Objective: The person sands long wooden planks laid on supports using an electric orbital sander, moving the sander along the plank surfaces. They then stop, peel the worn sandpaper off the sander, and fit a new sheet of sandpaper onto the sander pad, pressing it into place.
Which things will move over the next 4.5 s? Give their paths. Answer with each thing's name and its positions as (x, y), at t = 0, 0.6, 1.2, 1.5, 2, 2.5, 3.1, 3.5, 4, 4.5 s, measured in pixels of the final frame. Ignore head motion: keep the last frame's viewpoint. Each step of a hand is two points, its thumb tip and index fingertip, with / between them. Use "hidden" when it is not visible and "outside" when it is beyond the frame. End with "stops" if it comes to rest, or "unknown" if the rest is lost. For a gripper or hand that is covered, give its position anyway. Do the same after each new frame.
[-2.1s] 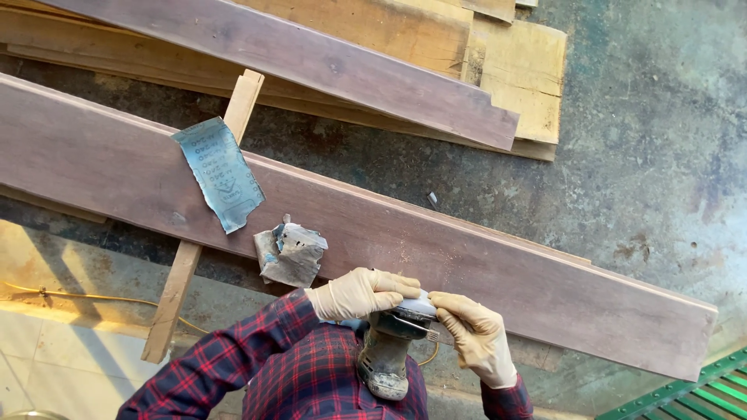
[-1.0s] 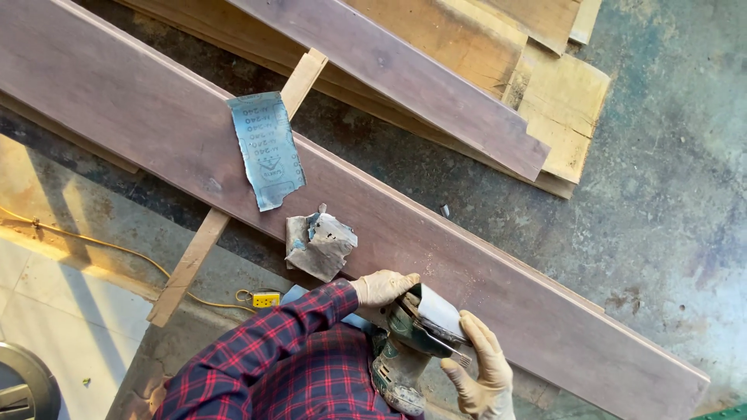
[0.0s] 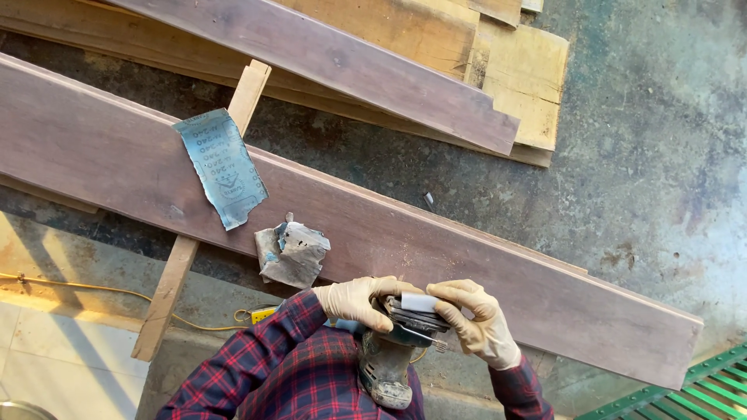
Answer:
electric orbital sander: (393, 350) (393, 346) (391, 343) (395, 331) (399, 327) (391, 328) (380, 335) (389, 343) (390, 354) (390, 351)
blue-backed torn sandpaper sheet: (221, 168) (221, 168) (221, 168) (217, 150) (190, 180) (243, 310) (226, 275) (215, 290) stops
smooth white sandpaper sheet: (419, 302) (416, 298) (399, 297) (403, 290) (411, 289) (411, 293) (393, 290) (398, 293) (407, 300) (424, 308)
left hand: (388, 332)/(418, 297) (393, 292)/(418, 281) (380, 273)/(396, 274) (259, 172)/(200, 149) (181, 184)/(181, 175) (227, 306)/(233, 301) (218, 263)/(196, 258) (321, 274)/(318, 242) (400, 299)/(417, 286) (401, 300)/(415, 292)
right hand: (437, 309)/(432, 290) (429, 295)/(423, 288) (418, 306)/(412, 293) (425, 305)/(419, 295) (436, 300)/(429, 290) (432, 300)/(426, 290) (420, 304)/(414, 295) (419, 308)/(412, 296) (421, 307)/(414, 293) (445, 317)/(448, 316)

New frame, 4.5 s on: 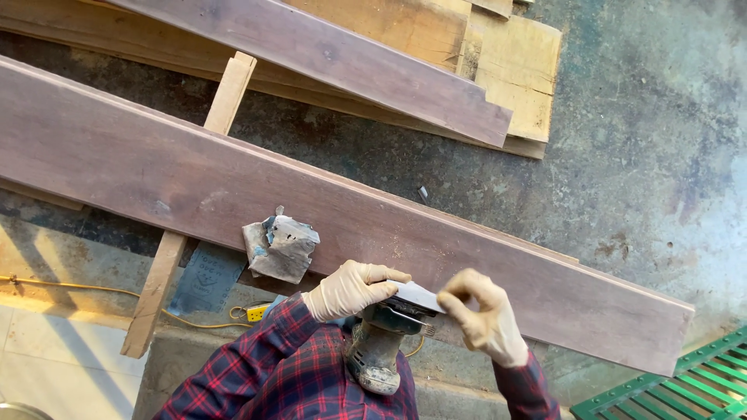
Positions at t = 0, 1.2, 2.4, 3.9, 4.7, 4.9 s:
smooth white sandpaper sheet: (417, 295) (416, 297) (400, 293) (416, 305) (408, 304) (407, 303)
left hand: (395, 287)/(408, 280) (390, 285)/(403, 279) (378, 287)/(396, 267) (392, 299)/(409, 296) (385, 329)/(413, 306) (385, 334)/(416, 297)
right hand: (438, 303)/(441, 303) (448, 309)/(448, 289) (433, 302)/(418, 296) (458, 305)/(438, 292) (435, 342)/(426, 302) (430, 360)/(424, 302)

